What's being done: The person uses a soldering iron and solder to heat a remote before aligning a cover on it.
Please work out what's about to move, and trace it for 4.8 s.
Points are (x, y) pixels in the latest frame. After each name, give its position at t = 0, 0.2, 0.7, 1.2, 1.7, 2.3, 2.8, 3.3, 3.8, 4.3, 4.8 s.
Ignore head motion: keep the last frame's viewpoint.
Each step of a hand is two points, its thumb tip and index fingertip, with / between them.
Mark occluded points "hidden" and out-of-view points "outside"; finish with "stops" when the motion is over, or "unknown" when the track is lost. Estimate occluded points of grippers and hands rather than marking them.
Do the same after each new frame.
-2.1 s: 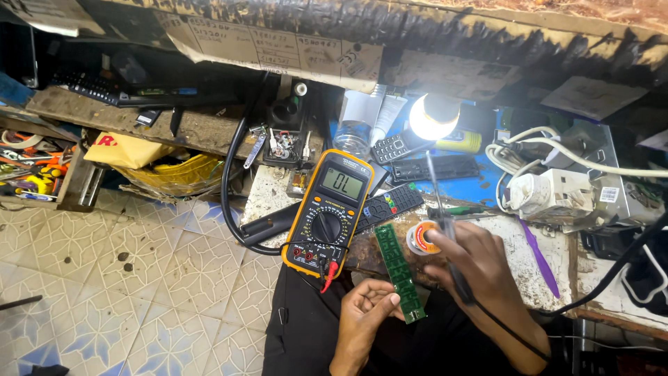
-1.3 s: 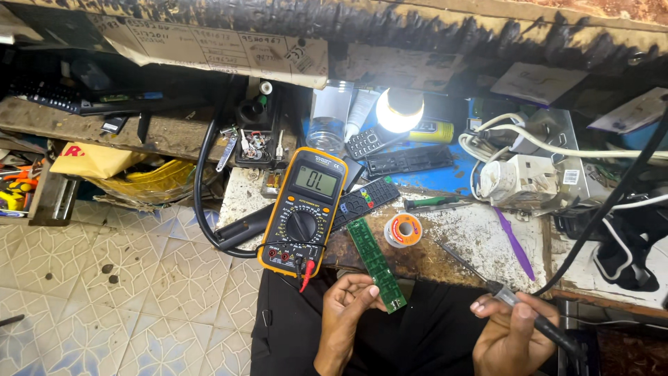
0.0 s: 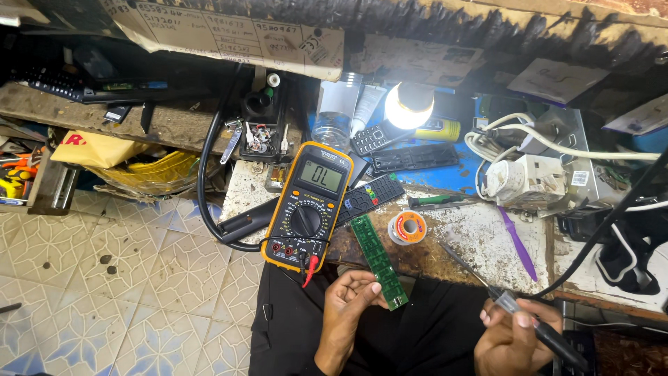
soldering iron: (507, 303) (497, 314) (447, 326) (427, 297) (404, 294) (400, 299) (398, 298) (399, 298) (399, 298) (418, 294) (415, 295)
right hand: (524, 316)/(523, 306) (510, 329)/(515, 320) (453, 343)/(457, 332) (423, 326)/(420, 310) (391, 317)/(392, 303) (385, 320)/(389, 307) (385, 319)/(388, 307) (384, 318)/(389, 308) (384, 318)/(389, 305) (401, 317)/(410, 300) (399, 316)/(406, 299)

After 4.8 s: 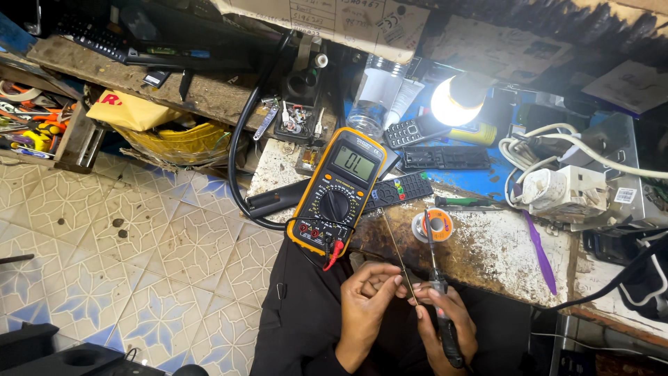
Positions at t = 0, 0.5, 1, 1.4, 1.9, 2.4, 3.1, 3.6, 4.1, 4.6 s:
soldering iron: (439, 290) (434, 288) (439, 292) (450, 300) (436, 297) (424, 290) (412, 288) (412, 288) (413, 290) (461, 318)
left hand: (401, 278)/(400, 272) (398, 274)/(400, 267) (402, 274)/(402, 267) (412, 274)/(413, 269) (405, 273)/(405, 270) (403, 273)/(402, 268) (395, 274)/(396, 269) (390, 273)/(392, 269) stops
right hand: (420, 309)/(431, 293) (414, 305)/(423, 294) (422, 299)/(426, 296) (432, 306)/(438, 306) (419, 305)/(425, 305) (410, 299)/(416, 295) (402, 297)/(404, 293) (401, 298)/(402, 292) (397, 310)/(403, 294) (464, 341)/(459, 326)

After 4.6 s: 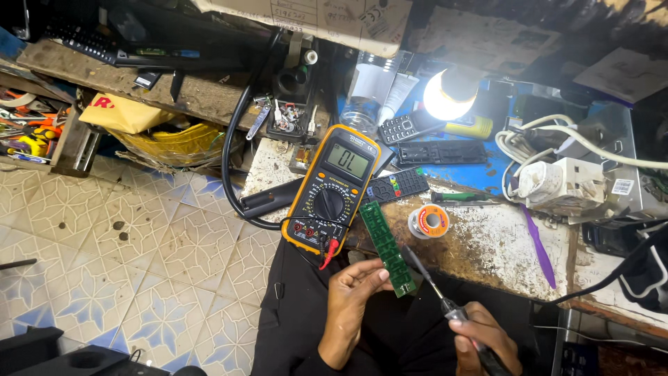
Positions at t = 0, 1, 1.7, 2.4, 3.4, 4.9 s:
soldering iron: (456, 315) (453, 315) (451, 313) (452, 313) (453, 313) (471, 303)
right hand: (459, 338)/(455, 323) (455, 334)/(458, 324) (455, 331)/(458, 324) (456, 334)/(457, 323) (458, 332)/(458, 323) (476, 325)/(484, 313)

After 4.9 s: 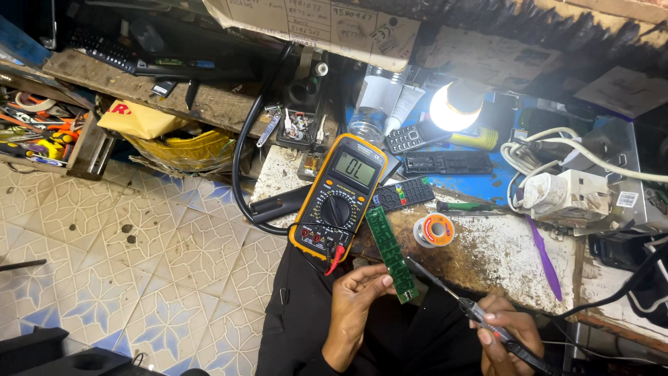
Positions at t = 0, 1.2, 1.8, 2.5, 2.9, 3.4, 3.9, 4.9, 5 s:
green remote circuit board: (391, 255) (392, 255) (393, 255) (393, 257) (426, 272) (440, 272) (428, 275) (417, 269) (413, 266)
soldering iron: (476, 312) (477, 313) (475, 312) (452, 304) (456, 298) (474, 295) (466, 296) (456, 310) (453, 320)
left hand: (392, 278)/(391, 269) (392, 279)/(392, 270) (393, 279)/(393, 270) (398, 284)/(394, 275) (420, 297)/(421, 293) (429, 307)/(426, 293) (435, 313)/(425, 298) (411, 291)/(411, 284) (404, 286)/(407, 282)
right hand: (481, 335)/(489, 322) (483, 333)/(491, 320) (480, 335)/(488, 320) (434, 328)/(432, 314) (423, 313)/(441, 303) (436, 316)/(471, 300) (432, 322)/(455, 298) (431, 337)/(443, 318) (433, 355)/(446, 330)

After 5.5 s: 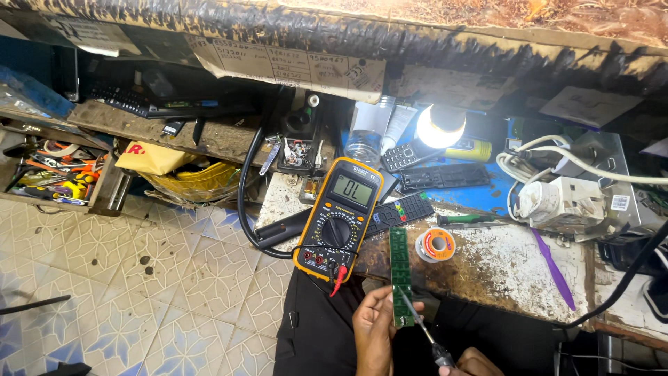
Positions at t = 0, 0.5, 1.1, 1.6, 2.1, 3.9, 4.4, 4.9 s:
right hand: (439, 372)/(435, 369) (429, 367)/outside (427, 365)/outside (430, 367)/outside (427, 364)/outside unknown

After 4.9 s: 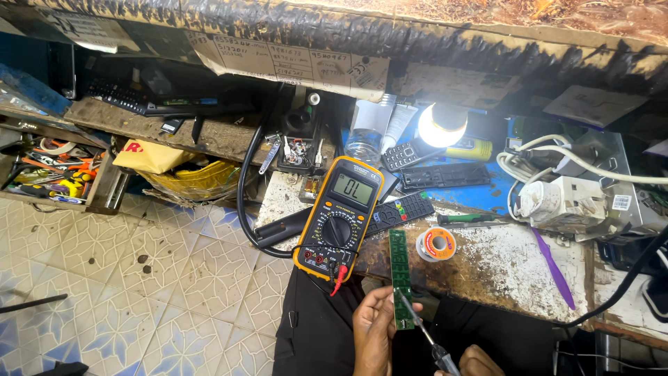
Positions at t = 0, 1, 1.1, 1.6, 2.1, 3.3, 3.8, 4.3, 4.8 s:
soldering iron: hidden (411, 303) (411, 303) (410, 303) (409, 303) hidden hidden (441, 361) (441, 362)

